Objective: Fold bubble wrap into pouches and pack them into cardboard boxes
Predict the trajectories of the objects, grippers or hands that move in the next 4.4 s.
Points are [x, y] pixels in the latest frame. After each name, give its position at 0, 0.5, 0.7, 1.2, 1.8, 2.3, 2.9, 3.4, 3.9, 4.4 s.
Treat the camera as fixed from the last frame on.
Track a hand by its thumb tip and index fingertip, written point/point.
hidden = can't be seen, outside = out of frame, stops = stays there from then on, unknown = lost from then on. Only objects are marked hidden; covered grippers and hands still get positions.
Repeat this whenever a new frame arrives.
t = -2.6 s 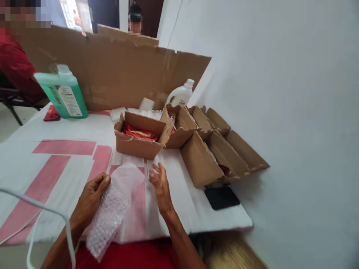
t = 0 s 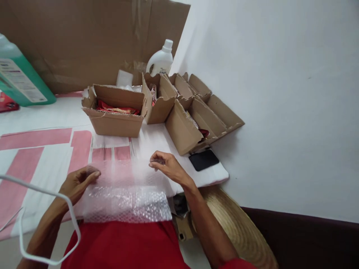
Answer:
clear bubble wrap sheet: [127, 191] [127, 182] [131, 176] [126, 184] [125, 181] [126, 177] [125, 174] [124, 174] [126, 175] [131, 172]
left hand: [100, 173]/[98, 177] [112, 184]/[112, 166] [109, 193]/[109, 173] [107, 210]/[110, 186] [92, 194]/[94, 189] [96, 187]/[92, 180] [117, 197]/[123, 184] [117, 197]/[123, 183] [119, 198]/[124, 184] [130, 203]/[128, 182]
right hand: [150, 165]/[152, 165] [117, 175]/[122, 156] [90, 202]/[100, 169] [154, 204]/[151, 174] [157, 182]/[155, 184] [155, 179]/[156, 183] [159, 178]/[158, 180] [130, 201]/[136, 177] [147, 184]/[144, 185] [147, 180]/[138, 178]

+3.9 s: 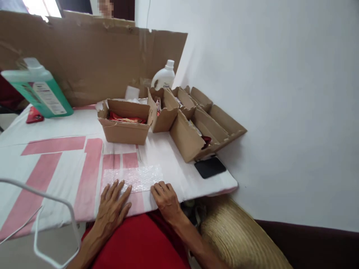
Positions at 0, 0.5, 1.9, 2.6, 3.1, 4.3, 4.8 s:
clear bubble wrap sheet: [134, 179] [137, 177] [139, 178] [142, 173] [146, 179] [143, 172] [117, 107]
left hand: [126, 202]/[131, 188] [136, 208]/[135, 186] [127, 181]/[123, 181] [125, 191]/[135, 186] [139, 177]/[142, 169] [136, 173]/[141, 164] [118, 136]/[116, 124]
right hand: [153, 189]/[150, 190] [153, 185]/[145, 182] [142, 192]/[140, 199] [145, 193]/[144, 186] [150, 185]/[149, 186] [148, 173]/[145, 174] [125, 115]/[126, 118]

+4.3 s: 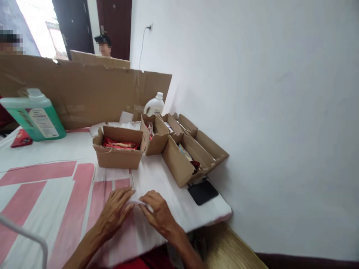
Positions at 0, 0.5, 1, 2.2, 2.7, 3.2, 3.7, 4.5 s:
clear bubble wrap sheet: [137, 203] [114, 133] [118, 138] [115, 148] [30, 154] [29, 144] [29, 138] [29, 138]
cardboard box of red and orange packets: [119, 148] [119, 148] [119, 148] [114, 155] [30, 162] [27, 152] [36, 145] [36, 145]
cardboard box of red and brown packets: [154, 134] [154, 134] [154, 134] [154, 134] [154, 134] [154, 134] [154, 134] [147, 145]
left hand: [129, 203]/[134, 192] [113, 162]/[112, 151] [108, 160]/[107, 147] [92, 178]/[90, 168] [52, 179]/[19, 183] [60, 165]/[27, 169] unknown
right hand: [142, 203]/[139, 204] [121, 140]/[121, 143] [121, 148]/[121, 142] [135, 161]/[137, 153] [63, 133]/[55, 137] unknown

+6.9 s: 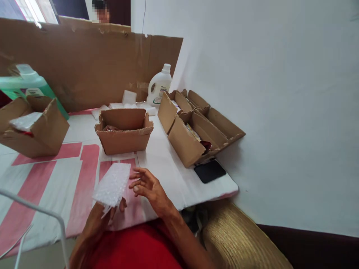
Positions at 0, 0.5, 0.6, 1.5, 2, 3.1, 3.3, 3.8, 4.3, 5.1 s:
clear bubble wrap sheet: hidden [121, 200] [123, 208] [143, 195] [137, 194] [134, 202] [135, 209] [135, 193] [132, 192] [135, 190]
right hand: [132, 190]/[134, 171] [135, 185]/[135, 189] [139, 186]/[144, 191] [158, 175]/[157, 190] [155, 167]/[156, 169] [163, 216]/[156, 194] [166, 209]/[157, 201] [162, 194]/[161, 198] [161, 192]/[162, 198] [140, 206]/[139, 208]

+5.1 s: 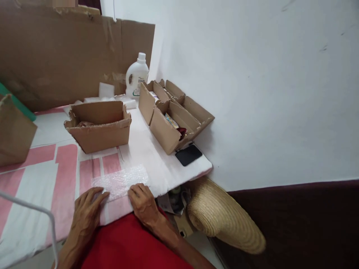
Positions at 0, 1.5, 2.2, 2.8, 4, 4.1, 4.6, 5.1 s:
clear bubble wrap sheet: [120, 183] [126, 181] [125, 179] [126, 173] [90, 107] [88, 117] [103, 126] [105, 120]
left hand: [97, 203]/[108, 194] [117, 192]/[116, 186] [114, 198]/[122, 190] [120, 176]/[120, 163] [92, 144]/[84, 127] [92, 149]/[89, 136] [86, 149]/[82, 135] [76, 142]/[70, 131]
right hand: [126, 197]/[125, 199] [138, 193]/[134, 194] [130, 197]/[132, 183] [130, 171]/[134, 174] [102, 111]/[102, 116] [96, 117]/[99, 122] [112, 126]/[112, 129] [133, 116]/[125, 121]

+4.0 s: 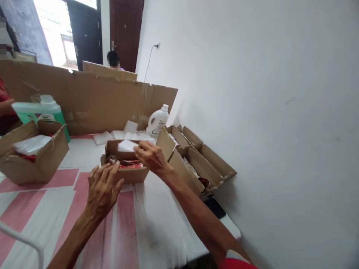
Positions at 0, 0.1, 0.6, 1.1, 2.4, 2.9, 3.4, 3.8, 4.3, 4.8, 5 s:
cardboard box of red and brown packets: [127, 162] [127, 162] [127, 162] [126, 163] outside [15, 211] [45, 190] stops
clear bubble wrap sheet: [128, 146] [121, 152] [127, 160] [133, 157] outside hidden hidden hidden hidden [13, 180] [13, 180]
cardboard box of white and purple cartons: [170, 142] [170, 142] [170, 142] [170, 142] [170, 142] [170, 142] [170, 142] [171, 140] [167, 141] [128, 153] [126, 154]
clear bubble wrap sheet: hidden hidden hidden hidden [118, 137] [118, 137] [118, 137] [121, 135] [108, 156] [84, 195] [106, 206]
left hand: [120, 179]/[120, 163] [118, 185]/[120, 172] [114, 184]/[117, 171] [103, 172]/[100, 160] unknown
right hand: [137, 151]/[135, 154] [128, 153]/[128, 157] [135, 162]/[135, 164] [160, 159]/[149, 160] [18, 203]/[24, 187] [74, 200]/[73, 194] [173, 149]/[178, 140] [171, 142]/[171, 141] [165, 143]/[163, 144] [144, 160]/[137, 163] [144, 160]/[139, 156]

